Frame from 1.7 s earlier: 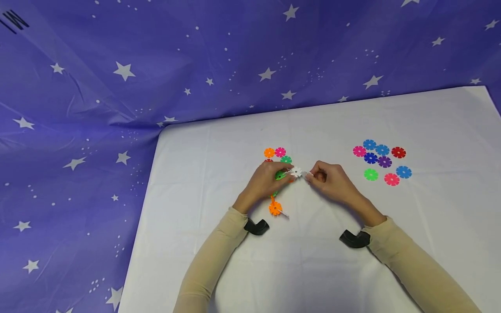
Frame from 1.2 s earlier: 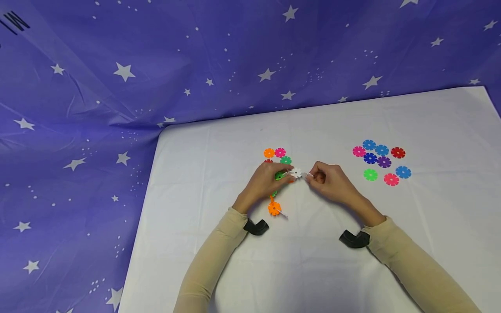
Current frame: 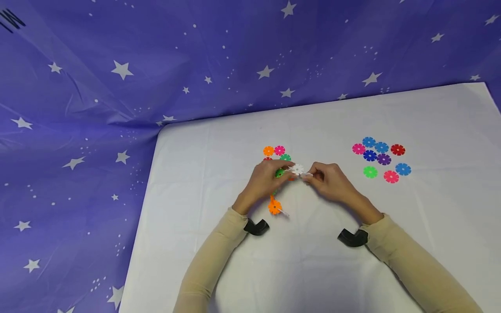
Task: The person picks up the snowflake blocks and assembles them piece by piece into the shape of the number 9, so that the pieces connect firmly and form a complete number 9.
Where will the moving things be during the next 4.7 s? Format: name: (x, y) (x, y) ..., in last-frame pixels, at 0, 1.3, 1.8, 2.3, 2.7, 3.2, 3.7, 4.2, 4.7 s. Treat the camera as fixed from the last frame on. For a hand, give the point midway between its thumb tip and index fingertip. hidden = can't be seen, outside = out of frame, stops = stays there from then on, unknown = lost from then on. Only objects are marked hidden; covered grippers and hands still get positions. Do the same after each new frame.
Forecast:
right hand: (308, 181) (308, 182) (306, 176) (307, 177) (308, 170) (308, 169) (306, 172) stops

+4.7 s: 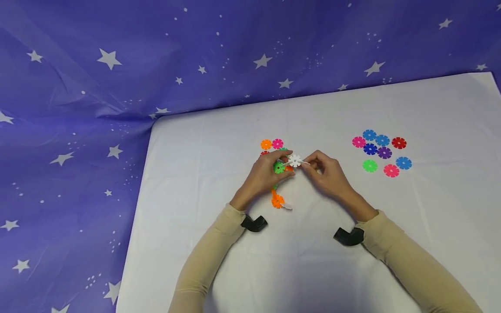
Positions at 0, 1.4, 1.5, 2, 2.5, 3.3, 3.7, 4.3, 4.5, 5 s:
chain of snowflake blocks: (279, 177) (226, 186) (227, 186) (249, 187) (254, 186) (255, 186) (257, 188) stops
white snowflake block: (305, 163) (250, 167) (252, 167) (273, 162) (279, 162) (277, 161) (277, 163) (278, 165) (279, 168) (271, 166)
light green snowflake block: hidden (259, 176) (261, 175) (290, 163) (289, 160) (288, 163) (288, 163) (289, 165) (289, 167) (280, 165)
left hand: (293, 163) (243, 169) (245, 167) (269, 165) (275, 164) (274, 163) (274, 165) (275, 167) (277, 168) (270, 169)
right hand: (303, 165) (259, 177) (261, 176) (289, 165) (290, 161) (289, 162) (289, 162) (289, 164) stops

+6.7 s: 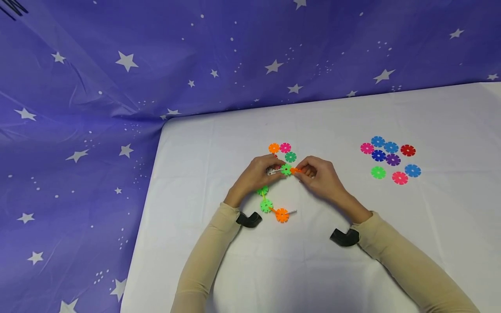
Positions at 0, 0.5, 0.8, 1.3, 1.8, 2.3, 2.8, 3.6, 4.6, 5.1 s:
chain of snowflake blocks: (267, 191) (269, 192) (269, 192) (266, 192) (256, 191) (256, 191) (257, 191) (265, 194) stops
light green snowflake block: (287, 170) (288, 170) (288, 170) (284, 171) (274, 170) (273, 170) (273, 170) (274, 168) (269, 170) (267, 170)
orange snowflake block: (296, 170) (298, 170) (298, 171) (294, 173) (282, 173) (281, 173) (283, 171) (284, 170) (277, 170) (277, 170)
pink snowflake block: (283, 171) (283, 171) (283, 171) (283, 171) (283, 171) (287, 174) (295, 170) (293, 170) (285, 171) (284, 171)
teal green snowflake block: (290, 157) (290, 157) (290, 157) (290, 157) (290, 157) (290, 157) (290, 157) (290, 157) (294, 158) (295, 169)
left hand: (284, 172) (285, 173) (286, 173) (283, 171) (273, 173) (273, 171) (279, 172) stops
right hand: (295, 174) (297, 174) (297, 175) (295, 172) (285, 171) (285, 176) (293, 172) (291, 170) (294, 159) (299, 171)

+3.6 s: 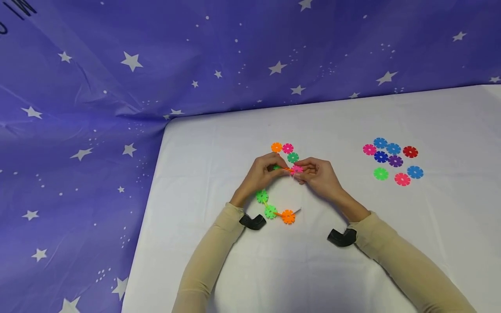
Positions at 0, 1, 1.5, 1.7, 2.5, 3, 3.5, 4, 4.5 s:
light green snowflake block: (276, 169) (271, 171) (270, 170) (270, 169) (269, 169) (271, 170) (272, 171) (256, 182) (253, 183)
orange snowflake block: (287, 170) (280, 171) (279, 170) (279, 169) (278, 169) (280, 170) (280, 170) (263, 175) hidden
pink snowflake block: (296, 170) (288, 171) (287, 171) (286, 170) (286, 169) (288, 170) (288, 170) (270, 173) (264, 170)
teal green snowflake block: (293, 157) (296, 158) (298, 170) (296, 171) (295, 169) (296, 170) (296, 171) (278, 174) (273, 169)
left hand: (287, 172) (286, 172) (285, 171) (284, 170) (285, 170) (287, 172) (288, 172) (269, 176) (267, 172)
right hand: (293, 171) (297, 159) (302, 172) (300, 173) (299, 174) (299, 176) (298, 176) (285, 163) (279, 162)

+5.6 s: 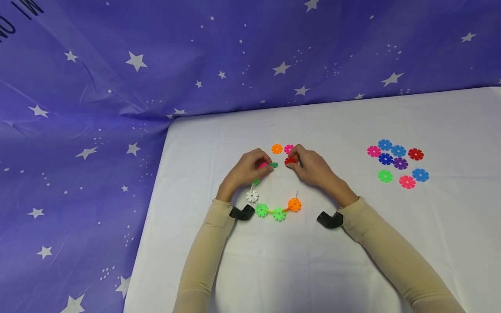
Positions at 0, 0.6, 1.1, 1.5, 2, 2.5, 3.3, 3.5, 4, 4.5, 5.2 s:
teal green snowflake block: (273, 165) (273, 165) (275, 167) (277, 167) (267, 164) (265, 163) (263, 160) (264, 160) (266, 161) (264, 163) (261, 162)
red snowflake block: (291, 161) (283, 164) (283, 167) (285, 168) (275, 164) (272, 161) (272, 158) (272, 158) (274, 160) (270, 160) hidden
orange snowflake block: (277, 149) (277, 149) (277, 149) (277, 149) (277, 149) (280, 151) (281, 158) (281, 158) (282, 161) stops
pink snowflake block: (289, 149) (289, 149) (289, 149) (289, 149) (289, 149) (289, 149) (289, 149) (289, 149) (289, 149) (289, 151) (288, 161)
right hand: (288, 161) (281, 161) (281, 164) (282, 163) (278, 147) (281, 151) (284, 163) (283, 164) (283, 165) (288, 150) (287, 157)

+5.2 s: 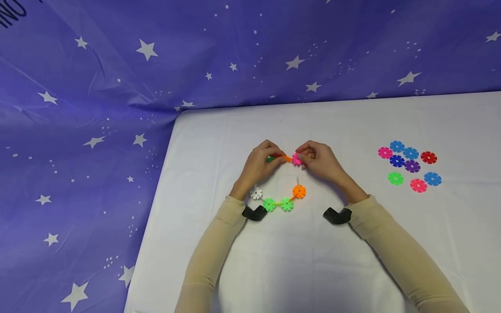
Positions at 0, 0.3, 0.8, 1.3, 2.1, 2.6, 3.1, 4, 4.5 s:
chain of snowflake blocks: (276, 183) (277, 184) (278, 185) (279, 185) (276, 186) (276, 186) (277, 186) (287, 183) (286, 185)
teal green snowflake block: (269, 159) (268, 157) (269, 159) (271, 162) hidden hidden hidden (274, 168) (273, 169)
pink snowflake block: (297, 159) (296, 160) (294, 162) (294, 160) (292, 167) (292, 168) (293, 170) (295, 163) (297, 165)
left hand: (284, 158) (283, 157) (283, 158) (284, 158) (290, 166) (291, 168) (293, 171) (280, 165) (275, 169)
right hand: (296, 155) (295, 155) (293, 156) (300, 156) (299, 183) (298, 184) (299, 183) (307, 169) (307, 171)

